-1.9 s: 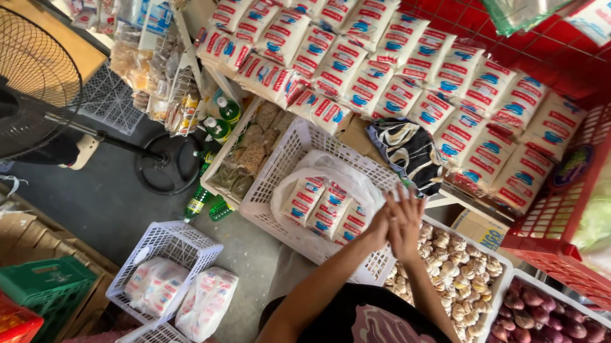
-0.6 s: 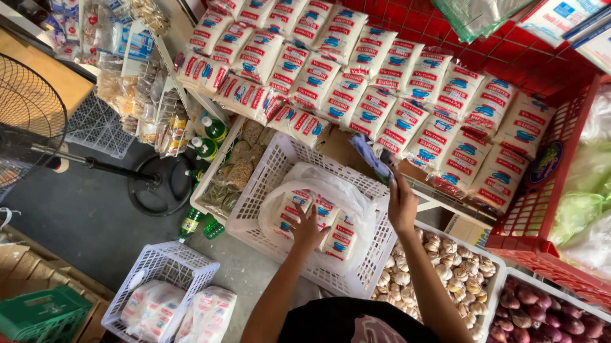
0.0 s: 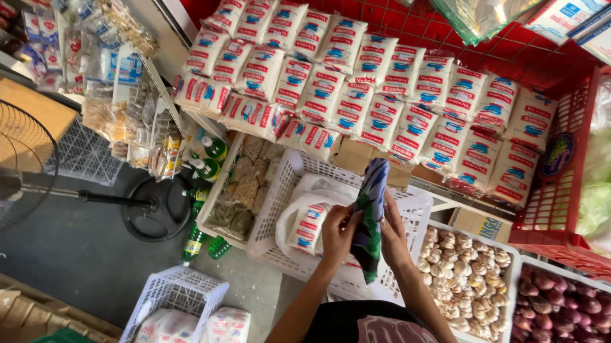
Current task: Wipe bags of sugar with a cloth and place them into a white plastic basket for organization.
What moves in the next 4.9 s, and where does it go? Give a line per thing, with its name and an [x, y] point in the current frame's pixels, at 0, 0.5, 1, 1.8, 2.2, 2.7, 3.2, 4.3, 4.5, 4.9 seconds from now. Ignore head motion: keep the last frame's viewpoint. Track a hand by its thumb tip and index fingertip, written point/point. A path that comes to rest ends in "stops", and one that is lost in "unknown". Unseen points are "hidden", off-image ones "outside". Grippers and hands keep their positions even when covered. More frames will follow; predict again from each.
patterned dark cloth: [369, 217] [353, 158] [363, 160] [367, 161] [374, 179] [472, 255] [508, 327] outside outside outside
white Victoria sugar packet: [342, 43] [342, 43] [342, 43] [351, 51] [344, 59] [442, 208] hidden [465, 323] [482, 338] [460, 322]
left hand: [358, 216]/[355, 204] [347, 197]/[354, 165] [355, 87]/[365, 52] [350, 75]/[366, 63] [355, 70]/[364, 64] [452, 187]/[452, 191] [491, 302]/[506, 295] [433, 286]/[429, 259] [421, 296]/[420, 283] [450, 304]/[465, 292]
right hand: [384, 220]/[385, 195] [390, 160]/[369, 149] [395, 166]/[380, 153] [391, 174]/[391, 161] [412, 189]/[391, 170] [496, 242]/[475, 220] [509, 303]/[529, 283] [497, 340]/[497, 318] outside/[510, 337] outside

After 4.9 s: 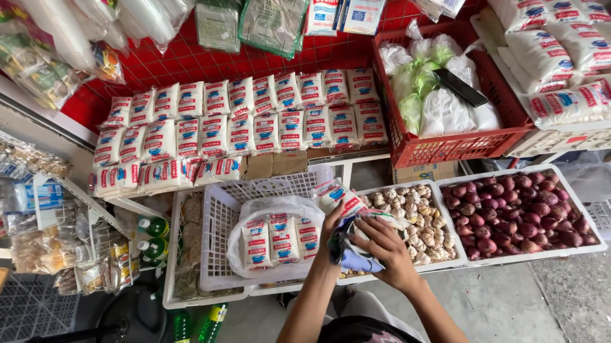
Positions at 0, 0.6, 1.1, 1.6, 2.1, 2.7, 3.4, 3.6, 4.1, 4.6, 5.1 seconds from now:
patterned dark cloth: [357, 245] [389, 236] [349, 216] [366, 219] [357, 239] [310, 161] [315, 167] stops
white Victoria sugar packet: [341, 203] [356, 216] [333, 199] [339, 209] [320, 202] [289, 214] [281, 210] [289, 223] [302, 244] [309, 253] [309, 236]
left hand: [340, 202]/[351, 193] [328, 206]/[348, 182] [337, 226]/[348, 211] [316, 214]/[335, 195] [281, 200]/[305, 174] [285, 208]/[283, 194] [274, 202]/[279, 194] [283, 214]/[289, 211] [296, 235]/[298, 232] [301, 237]/[305, 241] [302, 220]/[300, 228]
right hand: [358, 261]/[352, 235] [374, 246]/[394, 214] [339, 219]/[348, 187] [360, 226]/[367, 203] [351, 243]/[355, 220] [309, 170]/[289, 157] [302, 202]/[298, 200] [305, 224]/[303, 225] [306, 249]/[308, 253] [315, 248]/[312, 254] [313, 238]/[308, 241]

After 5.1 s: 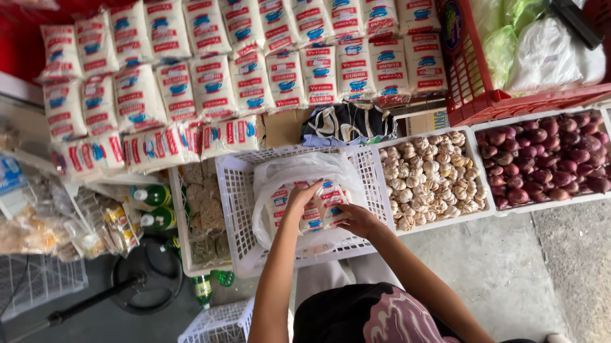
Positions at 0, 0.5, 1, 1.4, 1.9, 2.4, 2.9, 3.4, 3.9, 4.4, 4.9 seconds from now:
left hand: [323, 181]/[320, 189] [321, 187]/[319, 183] [320, 195]/[316, 186] [322, 193]/[321, 185] [330, 197]/[323, 172] [325, 220]/[317, 190] [325, 221]/[319, 189] [327, 230]/[317, 189] [315, 212]/[318, 190] stops
right hand: [339, 204]/[332, 205] [335, 204]/[334, 203] [339, 219]/[344, 213] [342, 223]/[350, 211] [344, 217]/[346, 184] [336, 218]/[343, 178] [336, 219]/[341, 175] [337, 219]/[341, 175] [337, 220]/[341, 177] [337, 223]/[342, 178] [336, 201]/[347, 178]

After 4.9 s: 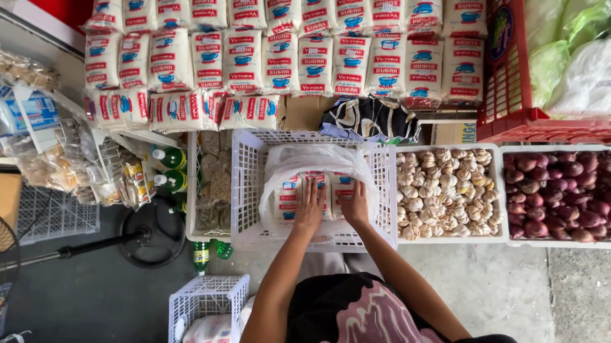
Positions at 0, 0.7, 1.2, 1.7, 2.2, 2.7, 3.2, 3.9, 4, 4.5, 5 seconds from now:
left hand: [319, 206]/[324, 183] [318, 212]/[301, 188] [303, 221]/[283, 183] [302, 219]/[283, 183] [319, 221]/[310, 183] [312, 208]/[318, 190] [313, 207]/[311, 187] [276, 202]/[251, 185] [272, 203]/[247, 193] [264, 201]/[261, 195] [284, 182]/[267, 161]
right hand: [339, 197]/[355, 176] [340, 207]/[347, 180] [332, 216]/[338, 183] [348, 217]/[335, 183] [344, 219]/[338, 181] [337, 224]/[349, 183] [357, 205]/[356, 179] [353, 206]/[364, 176] [355, 214]/[371, 182] [362, 202]/[360, 188] [346, 187]/[359, 162]

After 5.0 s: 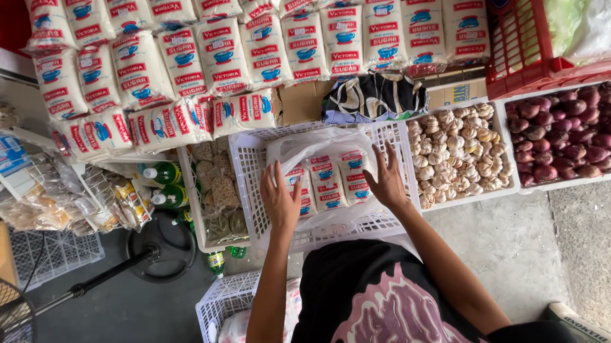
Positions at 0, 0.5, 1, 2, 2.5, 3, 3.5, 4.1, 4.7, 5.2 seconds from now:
left hand: [299, 180]/[276, 161] [274, 167]/[275, 173] [327, 167]/[325, 156] [354, 210]/[358, 175] [352, 213]/[359, 173] [356, 213]/[357, 171] [352, 211]/[355, 169] [353, 210]/[356, 167] [351, 210]/[356, 167] [351, 210]/[354, 174]
right hand: [363, 172]/[374, 144] [371, 165]/[369, 160] [355, 164]/[346, 157] [376, 159]/[368, 169] [376, 166]/[363, 167] [367, 172]/[356, 172] [365, 166]/[354, 168] [354, 171]/[348, 167] [356, 164]/[350, 168] [360, 154]/[368, 161]

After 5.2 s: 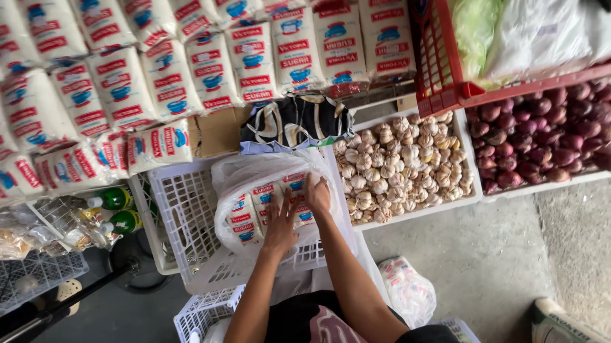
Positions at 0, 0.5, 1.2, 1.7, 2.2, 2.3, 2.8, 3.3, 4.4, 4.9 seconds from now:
patterned dark cloth: [297, 123] [297, 123] [217, 151] [248, 89] [309, 121] [325, 126] [336, 149] [321, 189] [373, 161] [393, 199]
white Victoria sugar packet: [301, 199] [289, 217] stops
white Victoria sugar packet: [159, 146] [159, 146] [159, 146] [159, 146] [159, 146] [171, 142] [163, 136] [302, 138] [345, 196] [349, 156]
white plastic bag of sugar packets: [271, 202] [249, 223] stops
left hand: [298, 235]/[298, 197] [298, 201]/[302, 187] [187, 158]/[208, 128] [176, 195]/[212, 148] [180, 173]/[163, 136] [188, 171]/[180, 138] [185, 151]/[183, 127] [274, 150]/[291, 132] [339, 198]/[360, 175] [317, 158]/[332, 131]
right hand: [308, 172]/[323, 176] [266, 158]/[261, 113] [206, 192]/[192, 156] [229, 116]/[235, 96] [294, 142]/[298, 119] [319, 147]/[308, 127] [349, 164]/[332, 143] [305, 242]/[325, 209] [361, 208]/[385, 174] [376, 233]/[399, 212]

